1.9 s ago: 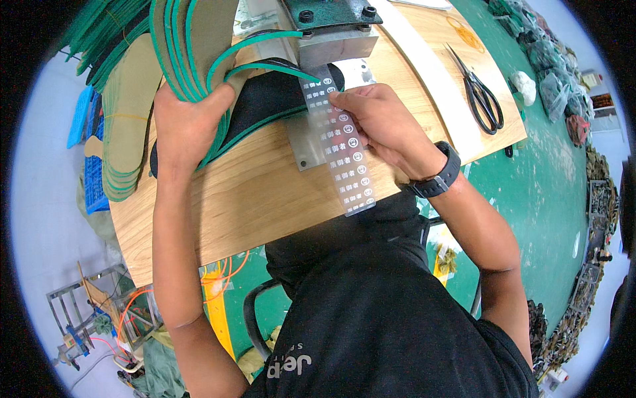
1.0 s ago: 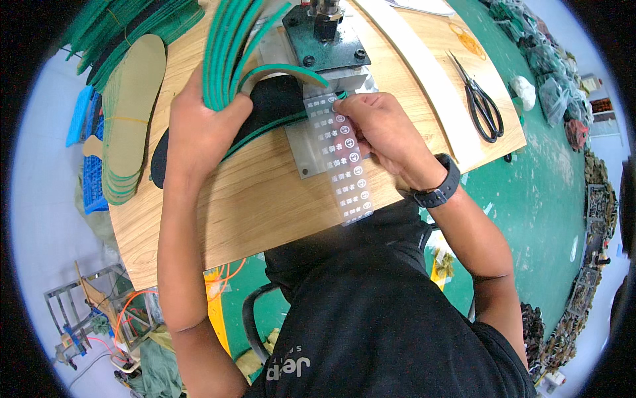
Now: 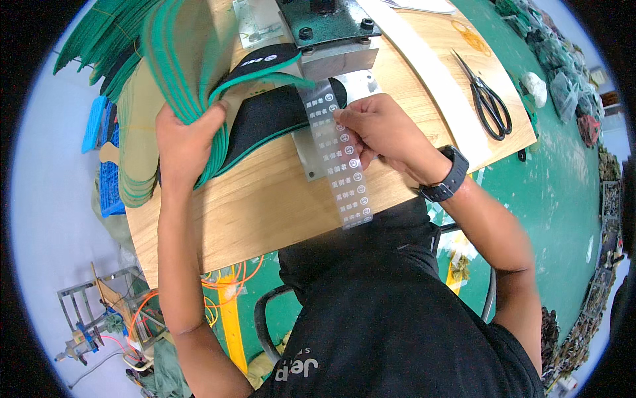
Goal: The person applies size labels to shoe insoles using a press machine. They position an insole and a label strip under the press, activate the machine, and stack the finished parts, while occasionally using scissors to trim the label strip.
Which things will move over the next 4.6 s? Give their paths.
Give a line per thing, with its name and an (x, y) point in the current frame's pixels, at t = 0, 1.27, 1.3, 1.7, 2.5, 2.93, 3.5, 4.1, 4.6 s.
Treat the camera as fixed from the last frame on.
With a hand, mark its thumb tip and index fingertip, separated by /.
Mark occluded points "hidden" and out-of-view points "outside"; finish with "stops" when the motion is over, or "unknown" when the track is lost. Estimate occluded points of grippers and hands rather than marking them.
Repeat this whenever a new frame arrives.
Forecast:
stack of black and green insoles: (224, 119) (235, 129) (237, 129) (246, 126) (224, 126) (232, 125) (247, 121) stops
clear label strip with white print: (340, 157) (345, 165) (345, 165) (363, 168) (343, 157) (347, 164) (359, 168) (350, 160) (363, 164)
left hand: (224, 103)/(218, 92) (249, 112)/(230, 85) (253, 115)/(231, 83) (261, 130)/(241, 81) (222, 110)/(211, 101) (239, 115)/(222, 93) (256, 136)/(235, 75) (251, 124)/(224, 83) (256, 130)/(242, 80)
right hand: (336, 114)/(341, 135) (333, 105)/(342, 127) (333, 105)/(342, 128) (364, 116)/(363, 135) (337, 110)/(344, 131) (338, 110)/(346, 132) (372, 113)/(368, 129) (350, 105)/(354, 125) (385, 92)/(378, 106)

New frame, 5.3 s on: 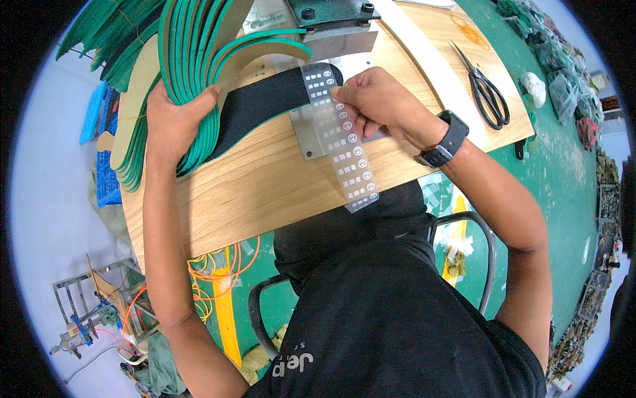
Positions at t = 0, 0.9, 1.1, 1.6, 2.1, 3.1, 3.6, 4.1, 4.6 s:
stack of black and green insoles: (214, 107) (215, 109) (217, 107) (219, 108) (219, 110) (223, 101) (236, 99) (217, 143) (212, 189)
clear label strip with white print: (341, 139) (343, 138) (342, 139) (347, 144) (344, 141) (350, 146) (440, 90) (429, 94) (429, 94)
left hand: (215, 89)/(204, 82) (222, 86)/(210, 76) (222, 87)/(210, 77) (229, 87)/(216, 76) (227, 95)/(214, 82) (231, 92)/(218, 71) (249, 132)/(217, 72) (223, 159)/(190, 119) (183, 238)/(132, 173)
right hand: (335, 93)/(344, 112) (333, 95)/(347, 115) (334, 96)/(346, 117) (336, 92)/(347, 116) (344, 108)/(355, 132) (346, 110)/(351, 130) (432, 24)/(425, 31) (299, 197)/(279, 175) (240, 191)/(215, 151)

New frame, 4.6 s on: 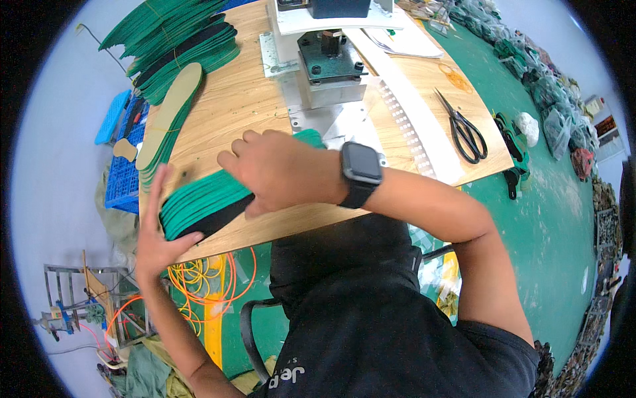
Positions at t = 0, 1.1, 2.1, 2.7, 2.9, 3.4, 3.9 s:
stack of black and green insoles: (234, 187) (475, 71) (461, 94) stops
stack of black and green insoles with tan undersides: (169, 119) (169, 113) (160, 156) (235, 209) (251, 225) (140, 201) (179, 195)
yellow rubber band: (166, 131) hidden (175, 166) (241, 224) (260, 246) (292, 212) (330, 172)
left hand: (195, 234)/(163, 170) (194, 113)/(166, 105) (106, 175)/(114, 150) (196, 198)/(210, 180) (216, 205)/(228, 188) (88, 216)/(94, 185) (144, 236)/(139, 201)
right hand: (250, 202)/(236, 166) (483, 68)/(479, 73) (248, 217)/(247, 134) (274, 226)/(268, 209) (285, 247)/(296, 247) (345, 307)/(311, 299) (297, 257)/(299, 150)

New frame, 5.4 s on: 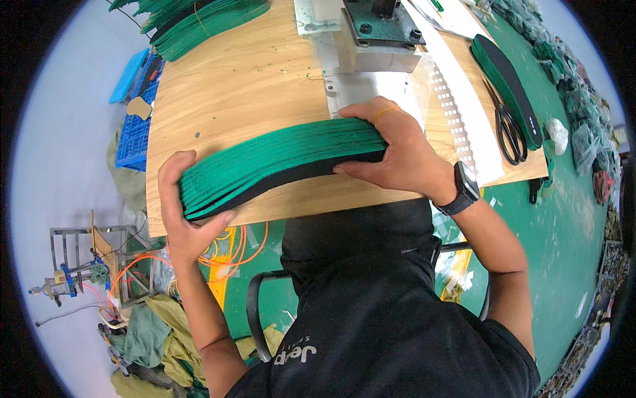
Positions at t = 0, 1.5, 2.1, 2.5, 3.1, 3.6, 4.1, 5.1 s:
stack of black and green insoles with tan undersides: (278, 159) (284, 175) (298, 175) (301, 177) (304, 126) (314, 96) (314, 94) (319, 93)
clear label strip with white print: (450, 114) (450, 114) (450, 114) (450, 114) (450, 114) (450, 114) (450, 114) (431, 181)
yellow rubber band: (384, 111) (401, 124) (399, 139) (419, 143) (419, 99) (424, 81) (431, 84) hidden
left hand: (233, 203)/(194, 162) (191, 186)/(177, 153) (165, 177)/(202, 147) (224, 224)/(176, 151) (246, 172)/(199, 98) (254, 130)/(225, 63) (249, 128)/(223, 63) (451, 236)/(462, 224)
right hand: (348, 167)/(345, 113) (370, 161)/(366, 118) (371, 173)/(379, 112) (384, 193)/(386, 120) (382, 130)/(393, 95) (383, 103)/(401, 75) (388, 103)/(406, 70) unknown

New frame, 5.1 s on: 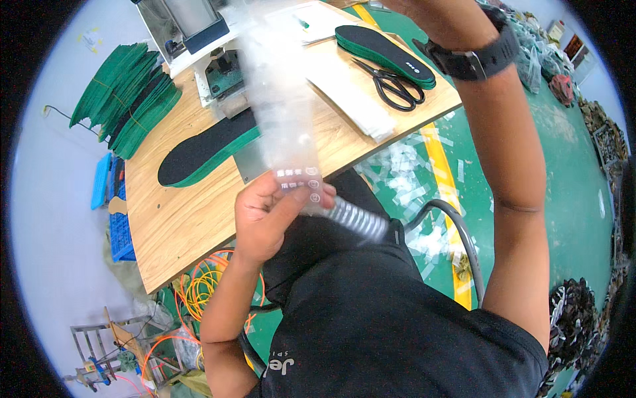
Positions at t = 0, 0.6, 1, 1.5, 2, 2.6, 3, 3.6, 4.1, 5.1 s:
clear label strip with white print: (296, 164) (297, 174) (290, 180) (286, 189) (288, 198) (288, 221) (368, 213) (265, 202) (280, 169) (289, 174)
black scissors: (392, 86) (386, 87) (417, 94) (353, 203) (338, 206) (370, 214) (391, 93) (377, 85) stops
yellow rubber band: hidden hidden hidden hidden hidden hidden hidden (284, 175) (275, 131) (272, 122)
left hand: (302, 191)/(314, 178) (290, 171)/(297, 169) (282, 177)/(288, 177) (275, 178)/(283, 182) (283, 182)/(288, 186) (287, 211)/(287, 210) (347, 223)/(349, 223) (237, 179)/(257, 165) (234, 156)/(217, 122) (233, 157)/(220, 125)
right hand: outside (400, 100)/(403, 84) (406, 127)/(409, 88) (370, 244)/(342, 199) (356, 240)/(325, 205) (373, 251)/(359, 210) (392, 99)/(399, 78) (264, 192)/(265, 194) (260, 139)/(262, 154) (260, 128)/(258, 141)

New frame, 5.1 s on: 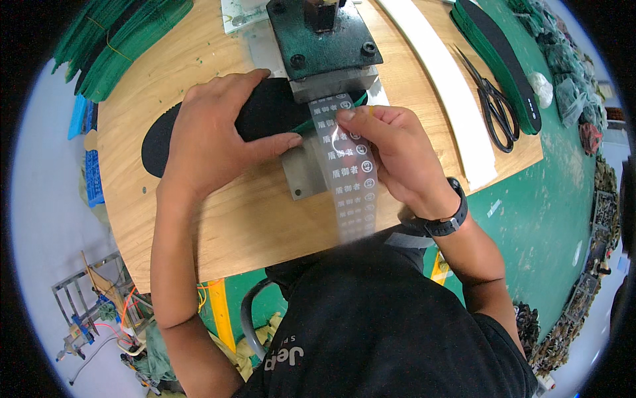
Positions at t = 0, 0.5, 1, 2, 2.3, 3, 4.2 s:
stack of black and green insoles with tan undersides: (250, 114) (247, 117) (247, 114) (246, 115) (237, 109) (247, 114) (247, 115)
clear label strip with white print: (348, 167) (353, 172) (351, 162) (363, 173) (354, 164) (346, 171) (342, 175)
yellow rubber band: (371, 111) (393, 155) (395, 155) (399, 155) (390, 139) (373, 109) (373, 112)
left hand: (279, 139)/(263, 75) (252, 117)/(250, 99) (216, 120)/(216, 119) (263, 120)/(248, 85) (197, 96)/(205, 95) (243, 116)/(233, 110) (267, 130)/(243, 91)
right hand: (345, 114)/(336, 134) (365, 159)/(353, 179) (350, 115)/(343, 138) (377, 155)/(366, 176) (356, 119)/(348, 140) (343, 104)/(341, 135) (343, 111)/(341, 139)

